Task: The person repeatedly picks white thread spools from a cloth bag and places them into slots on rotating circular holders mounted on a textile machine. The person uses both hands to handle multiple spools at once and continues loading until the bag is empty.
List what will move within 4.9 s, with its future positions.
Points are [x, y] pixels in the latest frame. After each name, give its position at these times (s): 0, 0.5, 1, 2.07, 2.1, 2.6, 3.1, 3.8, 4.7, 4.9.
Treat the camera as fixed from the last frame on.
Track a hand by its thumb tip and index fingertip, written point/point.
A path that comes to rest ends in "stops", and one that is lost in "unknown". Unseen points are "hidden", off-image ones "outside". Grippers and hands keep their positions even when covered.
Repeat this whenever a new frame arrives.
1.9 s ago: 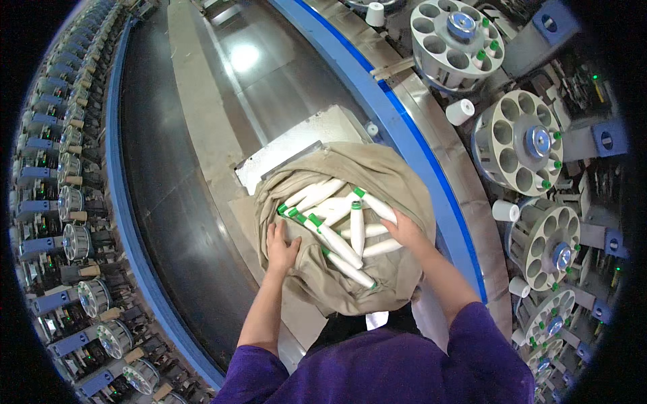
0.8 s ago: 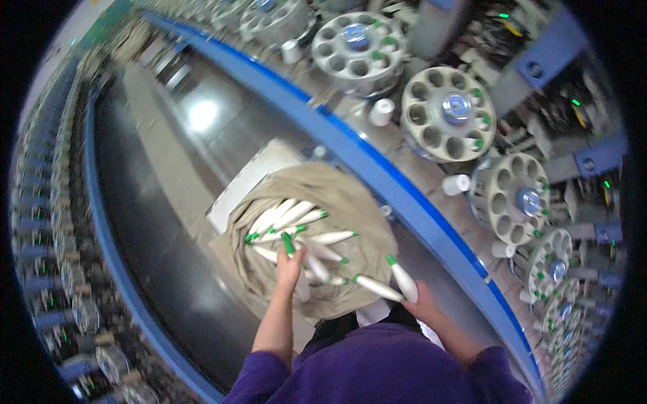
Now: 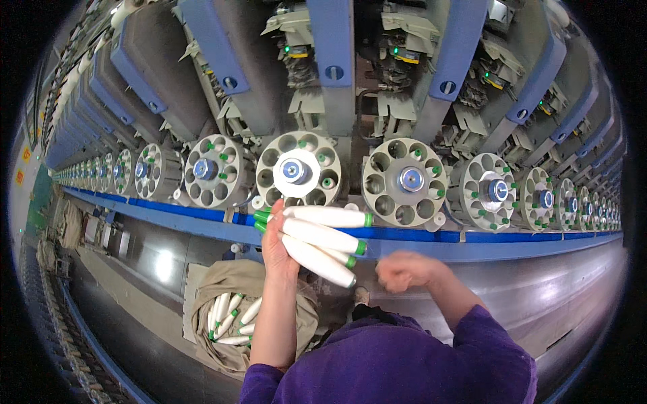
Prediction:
bunch of white thread spools: [318, 240] [345, 213] [351, 210] [412, 207] [407, 201] [346, 192] [366, 176] [350, 195] [384, 222] [368, 209]
left hand: [277, 216]/[282, 201] [318, 187]/[313, 174] [327, 182]/[323, 171] [408, 189]/[414, 168] [395, 178]/[399, 153] [315, 173]/[305, 147] [356, 163]/[357, 144] [301, 157]/[300, 151] [292, 149]/[296, 131] [291, 144]/[297, 118]
right hand: [382, 261]/[390, 279] [386, 190]/[380, 188] [503, 213]/[493, 213] [451, 208]/[434, 206] [430, 208]/[409, 209] [428, 189]/[420, 179] [399, 187]/[397, 197] [450, 176]/[442, 186] [388, 225]/[375, 233] [369, 216]/[369, 198]

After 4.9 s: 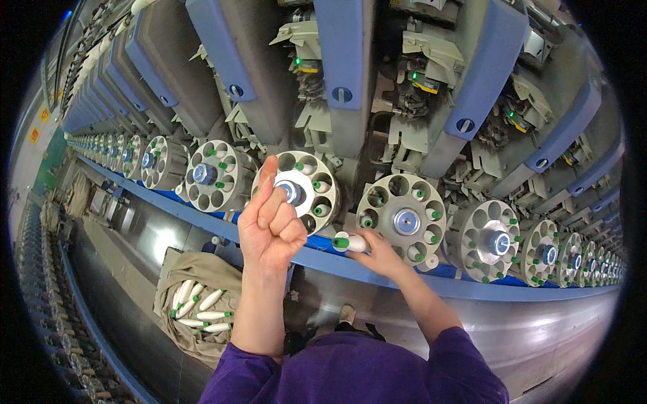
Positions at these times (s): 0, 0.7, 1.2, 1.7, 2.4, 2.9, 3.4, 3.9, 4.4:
white spool with green tip: hidden [374, 247] [374, 247] [374, 247] [374, 247] [374, 247] [379, 260] [382, 250] hidden
left hand: [264, 182]/[272, 155] [364, 162]/[374, 171] [267, 262]/[262, 255] [249, 349]/[243, 348] [258, 338]/[254, 337] [314, 287]/[313, 284] [390, 286]/[390, 299] [331, 280]/[331, 279] [204, 326]/[205, 322]
right hand: [351, 252]/[356, 232] [383, 234]/[384, 248] [417, 213]/[423, 211] [397, 233]/[404, 240] [459, 188]/[460, 202] [378, 255]/[388, 251] [389, 266]/[394, 277] [440, 197]/[445, 203] [232, 296]/[234, 293]

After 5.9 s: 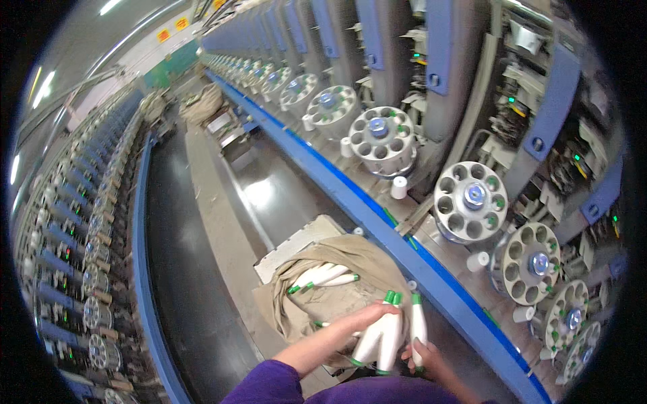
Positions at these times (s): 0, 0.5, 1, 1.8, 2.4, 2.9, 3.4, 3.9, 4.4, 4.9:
bunch of white thread spools: [384, 333] [475, 268] [514, 259] [506, 263] [527, 280] [542, 293] [521, 246] [504, 239] [504, 240] [522, 262]
left hand: [399, 309]/[400, 312] [466, 229]/[469, 218] [513, 222]/[506, 212] [506, 221]/[508, 221] [535, 234]/[534, 233] [539, 306]/[546, 300] [521, 215]/[524, 188] [495, 217]/[492, 190] [494, 213]/[488, 187] [534, 253]/[532, 239]
right hand: [413, 342]/[407, 350] [544, 307]/[539, 321] [519, 288]/[515, 295] [526, 294]/[520, 303] [537, 313]/[534, 308] [555, 348]/[548, 351] [521, 293]/[512, 305] [527, 286]/[522, 293] [539, 279]/[533, 282] unknown

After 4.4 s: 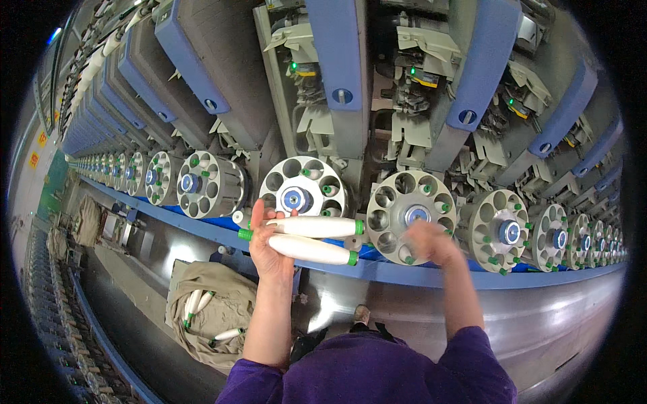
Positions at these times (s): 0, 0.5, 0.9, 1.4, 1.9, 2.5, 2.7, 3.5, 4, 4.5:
bunch of white thread spools: [308, 237] [373, 226] hidden hidden hidden hidden hidden hidden hidden hidden
bunch of white thread spools: [196, 305] [196, 305] [196, 305] [196, 305] [196, 305] [196, 305] [196, 305] [158, 311] [150, 304] [123, 244]
left hand: [273, 225]/[261, 199] [383, 210]/[374, 196] [397, 201]/[409, 227] [332, 260]/[330, 251] [303, 318]/[303, 314] [213, 321]/[215, 321] [208, 303]/[217, 309] [190, 317]/[194, 313] [178, 296]/[186, 291] [162, 227]/[171, 215]
right hand: [410, 229]/[406, 234] [517, 198]/[503, 198] [405, 223]/[395, 221] [425, 210]/[425, 209] [408, 241]/[404, 221] [330, 238]/[315, 225] [223, 299]/[223, 297] [241, 309]/[242, 298] [212, 304]/[225, 292] [255, 210]/[249, 228]

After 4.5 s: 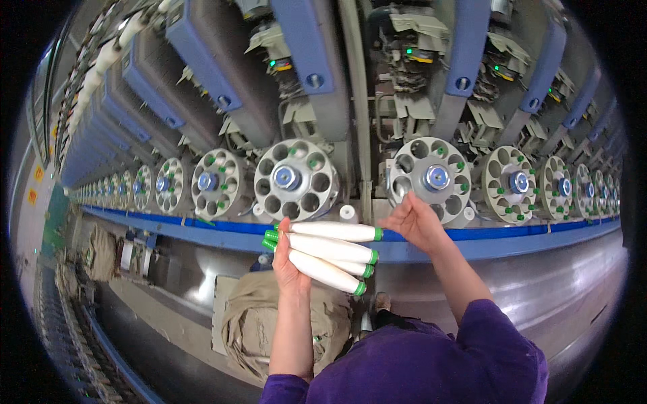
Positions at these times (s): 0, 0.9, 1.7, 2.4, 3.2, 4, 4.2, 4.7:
bunch of white thread spools: [326, 255] [363, 217] [423, 206] [445, 213] [379, 195] [350, 195] [359, 189] [360, 189]
left hand: [277, 235]/[284, 218] [320, 199]/[327, 192] [379, 178]/[383, 171] [434, 200]/[434, 183] [345, 191]/[333, 169] [311, 192]/[298, 172] [321, 187]/[307, 168] [320, 188]/[309, 164]
right hand: [417, 189]/[414, 209] [410, 220]/[409, 222] [462, 213]/[454, 208] [450, 235]/[446, 225] [397, 226]/[398, 244] [513, 179]/[504, 173] [427, 215]/[414, 210] [459, 186]/[451, 183]

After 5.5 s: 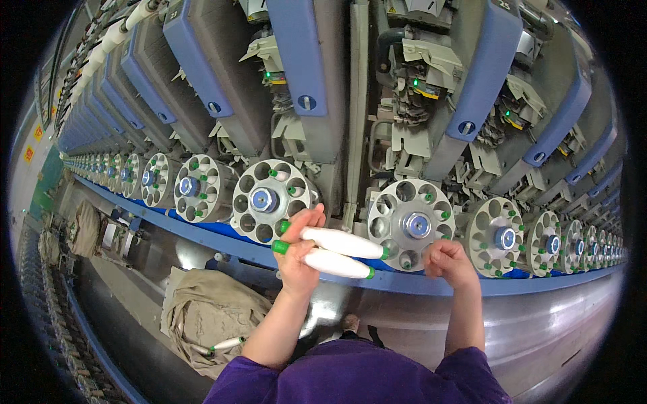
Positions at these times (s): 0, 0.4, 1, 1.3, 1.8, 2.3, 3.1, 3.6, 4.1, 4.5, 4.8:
beige cloth bag: [215, 321] [215, 321] [215, 321] [215, 321] [215, 321] [215, 321] [214, 330] [227, 328] [201, 312] [194, 314] [189, 308]
bunch of white thread spools: [336, 252] [357, 255] hidden hidden hidden hidden hidden hidden hidden hidden hidden
white spool with green tip: hidden hidden [379, 227] [379, 227] [379, 240] [381, 226] hidden hidden hidden hidden hidden
white spool with green tip: [226, 345] [226, 345] [226, 345] [226, 345] [226, 345] [226, 345] [226, 345] [223, 308] [191, 321] [222, 303] [238, 318]
white spool with green tip: hidden hidden [203, 344] [203, 344] [203, 344] [203, 344] [186, 341] [178, 339] [158, 337] [146, 319] [144, 311]
left hand: [307, 246]/[311, 212] [348, 247]/[354, 220] [427, 262]/[427, 275] [372, 227]/[372, 219] [375, 266]/[371, 259] [371, 285]/[363, 263] [253, 375]/[252, 371] [210, 345]/[202, 349] [192, 344]/[192, 346] [161, 316]/[161, 316] [158, 299]/[158, 300]
right hand: [415, 255]/[413, 260] [371, 238]/[367, 239] [431, 224]/[428, 228] [424, 220]/[423, 226] [401, 233]/[398, 248] [442, 236]/[434, 244] [233, 319]/[235, 317] [228, 318]/[235, 313] [186, 278]/[191, 271] [218, 309]/[224, 297] [236, 323]/[237, 311]

